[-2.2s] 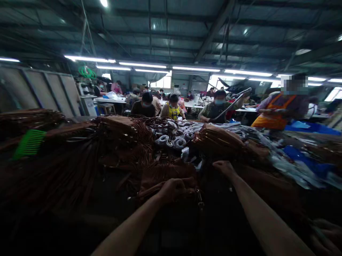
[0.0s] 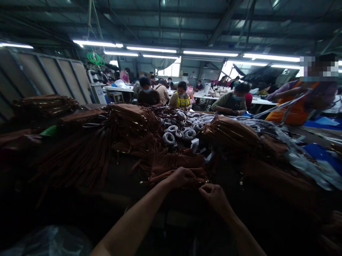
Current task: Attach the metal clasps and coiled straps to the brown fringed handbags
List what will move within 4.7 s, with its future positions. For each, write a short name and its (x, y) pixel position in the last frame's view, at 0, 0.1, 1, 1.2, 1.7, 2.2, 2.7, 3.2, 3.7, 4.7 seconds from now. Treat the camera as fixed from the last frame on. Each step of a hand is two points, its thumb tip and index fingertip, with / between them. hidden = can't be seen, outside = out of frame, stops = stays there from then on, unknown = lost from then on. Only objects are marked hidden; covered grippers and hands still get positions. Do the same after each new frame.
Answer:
brown fringed handbag: (176, 169) (176, 169) (176, 167) (175, 166) (177, 168) (178, 167) (180, 168) (181, 167) (186, 165) (187, 166)
white-wrapped coiled strap: (169, 138) (169, 138) (169, 138) (169, 138) (168, 138) (171, 139) (164, 160) (161, 167) stops
left hand: (195, 182)/(196, 179) (194, 182)/(196, 179) (193, 177)/(194, 177) (193, 170)/(194, 173) (172, 147)/(172, 145) (170, 146)/(170, 143) (168, 166)/(165, 167) (176, 151)/(174, 152) (190, 169)/(189, 166) (189, 168)/(188, 169)
right hand: (200, 188)/(199, 192) (200, 189)/(200, 193) (196, 179)/(194, 181) (193, 173)/(192, 172) (192, 172)/(191, 172) (193, 172)/(191, 172) (192, 172)/(191, 171) stops

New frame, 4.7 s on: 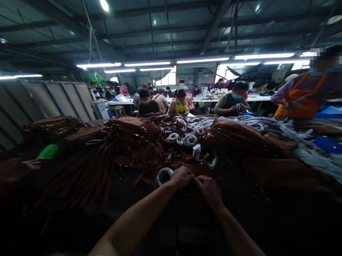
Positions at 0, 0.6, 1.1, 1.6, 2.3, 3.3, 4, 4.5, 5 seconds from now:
brown fringed handbag: (191, 175) (192, 174) (194, 174) (190, 176) (189, 175) (178, 186) (187, 177) (187, 178) (185, 180)
white-wrapped coiled strap: (165, 177) (166, 177) (166, 176) (164, 176) (165, 177) (171, 180) (195, 230) (188, 224) hidden
left hand: (193, 177)/(192, 178) (195, 171)/(194, 172) (195, 176)/(197, 176) (195, 178)/(195, 173) (196, 179)/(195, 176) (170, 175)/(170, 170) (176, 178)/(176, 176) (176, 171)/(176, 171) (174, 200)/(175, 180)
right hand: (196, 179)/(195, 182) (204, 176)/(202, 176) (211, 167)/(211, 166) (197, 177)/(198, 177) (196, 178)/(196, 178) (188, 178)/(188, 172) (196, 213)/(187, 209) (189, 203)/(184, 203) (193, 181)/(191, 183)

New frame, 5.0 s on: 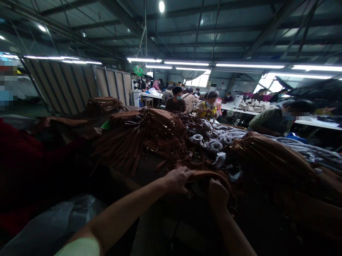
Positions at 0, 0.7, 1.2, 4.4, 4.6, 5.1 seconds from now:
brown fringed handbag: (206, 179) (202, 175) (200, 179) (275, 139) stops
left hand: (192, 192)/(196, 175) (176, 189)/(173, 186) (177, 189)/(176, 193) (189, 174)/(200, 170) (202, 191)/(203, 182) (210, 201)/(205, 195)
right hand: (214, 183)/(210, 184) (205, 188)/(208, 183) (179, 191)/(180, 194) (220, 181)/(216, 179) (220, 185)/(217, 186) (210, 188)/(211, 186)

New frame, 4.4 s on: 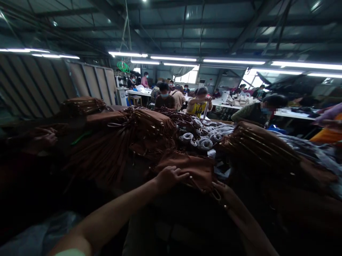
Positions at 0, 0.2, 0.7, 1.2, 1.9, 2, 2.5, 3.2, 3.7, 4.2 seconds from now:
brown fringed handbag: (187, 171) (184, 172) (186, 173) (191, 174) stops
left hand: (179, 178)/(190, 173) (193, 197)/(194, 186) (202, 206)/(197, 199) (176, 192)/(173, 189) (167, 188)/(163, 192) (165, 188)/(161, 192) (173, 187)/(170, 181) (209, 200)/(208, 193) (196, 179)/(201, 179) (202, 185)/(206, 184)
right hand: (211, 183)/(207, 181) (211, 187)/(209, 188) (202, 191)/(202, 188) (213, 187)/(213, 185) (217, 189)/(216, 187) (217, 189)/(215, 187) (215, 189)/(214, 188) (215, 188)/(215, 181) (206, 191)/(209, 179) (214, 186)/(222, 180)

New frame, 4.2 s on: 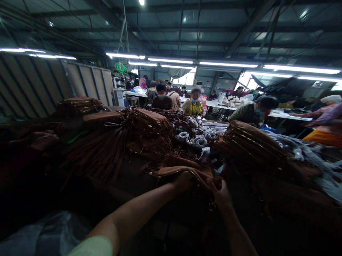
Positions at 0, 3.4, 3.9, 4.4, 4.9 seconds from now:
left hand: (196, 180)/(200, 179) (201, 188)/(197, 186) (204, 188)/(201, 187) stops
right hand: (207, 180)/(216, 175) (238, 167)/(236, 165) (215, 189)/(214, 192) (219, 193)/(219, 193) (209, 216)/(205, 215)

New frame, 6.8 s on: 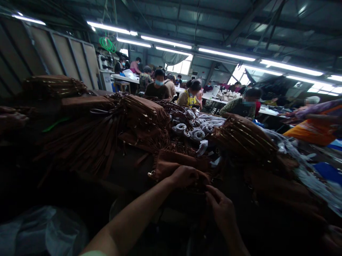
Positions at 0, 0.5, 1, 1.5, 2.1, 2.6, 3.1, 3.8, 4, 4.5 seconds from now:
brown fringed handbag: (181, 169) (182, 169) (183, 169) (183, 169) (181, 167) (180, 169) (181, 168) (183, 172) (182, 171) (188, 169)
white-wrapped coiled strap: (180, 128) (180, 128) (180, 128) (180, 128) (180, 128) (180, 128) (180, 129) (165, 156) (164, 157) (163, 159)
left hand: (196, 180)/(198, 179) (196, 179)/(198, 179) (196, 177)/(200, 178) (198, 175)/(198, 172) (197, 170)/(196, 167) (188, 144)/(188, 142) (185, 132)/(183, 129) (196, 158)/(190, 156) (192, 157)/(192, 155) (197, 169)/(198, 164)
right hand: (207, 192)/(207, 187) (195, 193)/(195, 202) (195, 193)/(195, 200) (196, 190)/(195, 190) (200, 175)/(197, 173) (197, 170)/(194, 171) (198, 170)/(194, 171) (197, 170)/(194, 171) (198, 171)/(194, 171) (200, 170)/(195, 171)

